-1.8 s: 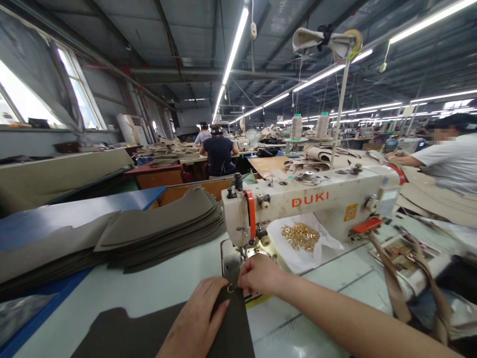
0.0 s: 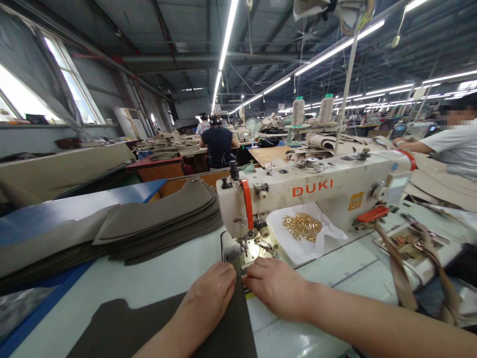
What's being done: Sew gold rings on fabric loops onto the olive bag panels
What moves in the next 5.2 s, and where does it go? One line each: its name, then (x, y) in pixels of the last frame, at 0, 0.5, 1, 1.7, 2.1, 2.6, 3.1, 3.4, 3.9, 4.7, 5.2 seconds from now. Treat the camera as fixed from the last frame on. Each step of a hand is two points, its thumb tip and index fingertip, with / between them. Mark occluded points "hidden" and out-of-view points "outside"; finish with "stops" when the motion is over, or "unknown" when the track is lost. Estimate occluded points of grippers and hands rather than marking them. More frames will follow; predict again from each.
olive bag panel: (164, 329) (167, 322) (168, 319) (167, 320) (167, 321) (163, 325) (183, 300) (186, 291) (188, 288) (184, 301) (186, 297)
olive fabric loop: (240, 274) (239, 280) (239, 280) (240, 278) (240, 278) (238, 274) (247, 259) (246, 254) stops
left hand: (230, 278)/(235, 290) (230, 277)/(236, 288) (231, 276)/(238, 287) (231, 276)/(238, 285) (232, 275)/(239, 283) (231, 278)/(240, 284) (241, 262)/(248, 268) (240, 255)/(247, 258) (240, 252)/(247, 254) (240, 258)/(248, 255) (239, 261)/(247, 256)
right hand: (251, 291)/(249, 290) (240, 307)/(248, 301) (242, 304)/(246, 306) (242, 302)/(245, 306) (242, 303)/(246, 306) (242, 294)/(241, 294) (251, 277)/(253, 277) (250, 269)/(251, 270) (250, 265)/(252, 267) (250, 267)/(250, 268) (249, 268)/(253, 271)

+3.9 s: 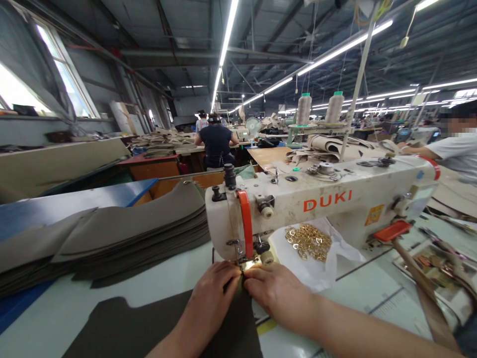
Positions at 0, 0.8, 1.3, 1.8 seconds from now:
olive bag panel: (165, 328) (157, 351) (162, 343) (168, 328)
left hand: (235, 276)/(244, 278) (235, 284)/(245, 279) stops

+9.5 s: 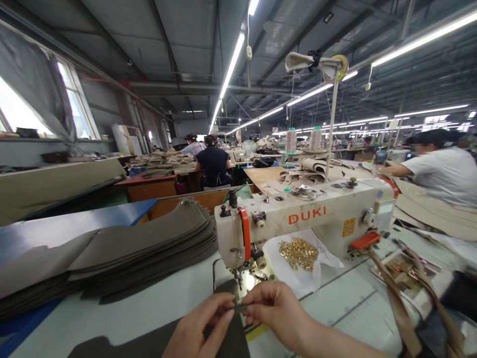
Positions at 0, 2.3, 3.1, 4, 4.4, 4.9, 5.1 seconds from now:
olive fabric loop: (236, 307) (240, 307) (232, 298) (237, 302) (234, 307) (228, 310) (227, 313)
left hand: (231, 316)/(237, 308) (235, 309)/(237, 308) (229, 309)/(235, 299) (235, 311)/(234, 319) (235, 310)/(229, 313) (227, 296)/(228, 307) (234, 307)/(231, 308)

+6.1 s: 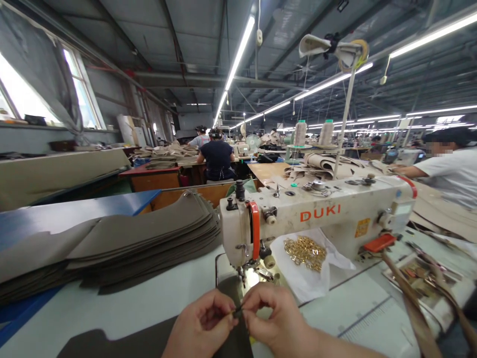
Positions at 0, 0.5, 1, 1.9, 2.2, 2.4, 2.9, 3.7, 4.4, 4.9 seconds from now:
olive bag panel: (157, 343) (157, 343) (157, 343) (157, 343) outside outside outside outside (158, 355) (160, 357)
left hand: (233, 321)/(227, 321) (236, 315)/(233, 312) (235, 316)/(235, 312) (223, 333)/(228, 309) (233, 318)/(241, 323) (234, 314)/(241, 325) (232, 313)/(239, 326) (233, 312)/(241, 322) (232, 311)/(240, 322) (235, 308)/(242, 320)
right hand: (246, 318)/(245, 324) (245, 315)/(244, 316) (246, 312)/(245, 321) (238, 312)/(243, 315) (239, 310)/(244, 314) (239, 306)/(243, 314) (254, 312)/(250, 319) (266, 350)/(260, 343) (244, 350)/(251, 353) (245, 351)/(252, 353)

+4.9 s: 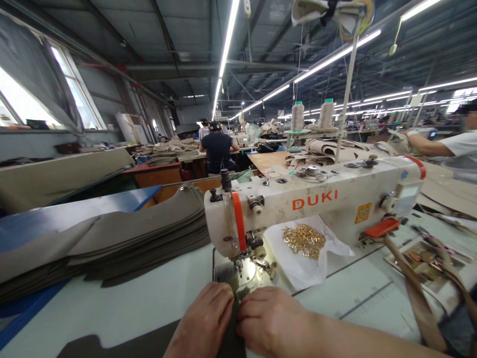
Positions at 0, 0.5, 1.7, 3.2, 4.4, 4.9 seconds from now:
olive bag panel: (155, 346) (153, 350) (170, 317) (170, 311) (146, 355) outside
olive fabric loop: (236, 301) (236, 299) (240, 271) (239, 275) (229, 297) (224, 298)
left hand: (228, 298)/(236, 309) (228, 297)/(236, 308) (233, 274)/(242, 277) (228, 286)/(239, 276) (215, 312)/(231, 294) unknown
right hand: (239, 339)/(246, 340) (241, 339)/(239, 333) (244, 293)/(247, 294) (245, 301)/(248, 303) (234, 329)/(234, 329) (235, 334)/(226, 337)

